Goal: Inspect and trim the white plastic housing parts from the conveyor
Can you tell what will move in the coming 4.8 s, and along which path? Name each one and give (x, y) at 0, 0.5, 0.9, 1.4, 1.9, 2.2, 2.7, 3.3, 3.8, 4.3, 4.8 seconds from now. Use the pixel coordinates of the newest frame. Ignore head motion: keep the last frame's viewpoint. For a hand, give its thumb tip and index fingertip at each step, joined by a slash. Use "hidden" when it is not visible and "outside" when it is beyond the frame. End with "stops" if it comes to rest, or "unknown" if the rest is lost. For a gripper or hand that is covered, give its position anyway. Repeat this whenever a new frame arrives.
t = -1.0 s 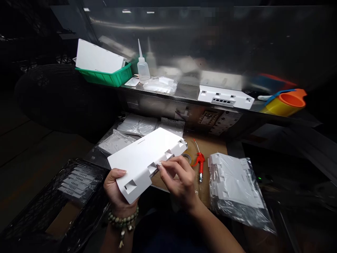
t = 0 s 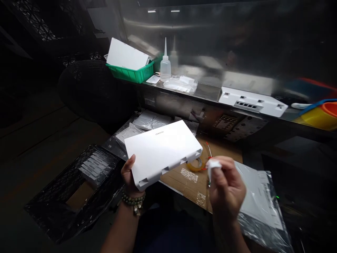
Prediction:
white plastic housing cover: (162, 153) (168, 162) (175, 164) (182, 162) (187, 160) (179, 148) (178, 145) (162, 147) (161, 152) (169, 167) (170, 168)
small white wiping pad: (213, 167) (213, 153) (227, 156) (224, 158) (232, 165) (218, 158) (175, 170) (213, 158) (207, 162) (214, 139) (188, 150)
left hand: (134, 152)/(138, 141) (128, 167)/(137, 147) (155, 157)/(153, 152) (165, 167)/(165, 163) (150, 144)/(163, 141) (160, 141)/(165, 135) (165, 137)/(160, 127) (134, 145)/(146, 133) (133, 146)/(143, 134) (140, 158)/(148, 146) (164, 162)/(159, 145)
right hand: (213, 166)/(211, 163) (214, 155)/(207, 151) (229, 158)/(227, 154) (229, 154)/(220, 157) (235, 161)/(225, 161) (215, 162)/(215, 158) (177, 175)/(174, 171) (220, 160)/(218, 158) (212, 162)/(210, 160) (216, 141)/(213, 139) (193, 151)/(190, 149)

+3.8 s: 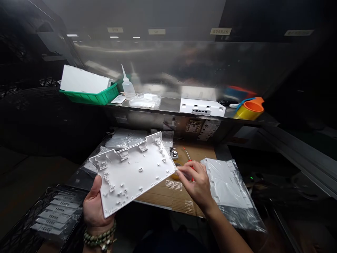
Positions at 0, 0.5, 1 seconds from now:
white plastic housing cover: (134, 172) (142, 187) (143, 187)
small white wiping pad: (177, 169) (176, 148) (154, 164)
left hand: (98, 176)/(109, 159) (107, 187)/(113, 172) (134, 183)/(129, 166)
right hand: (182, 168)/(180, 167) (178, 149)/(176, 148) (158, 165)/(156, 163)

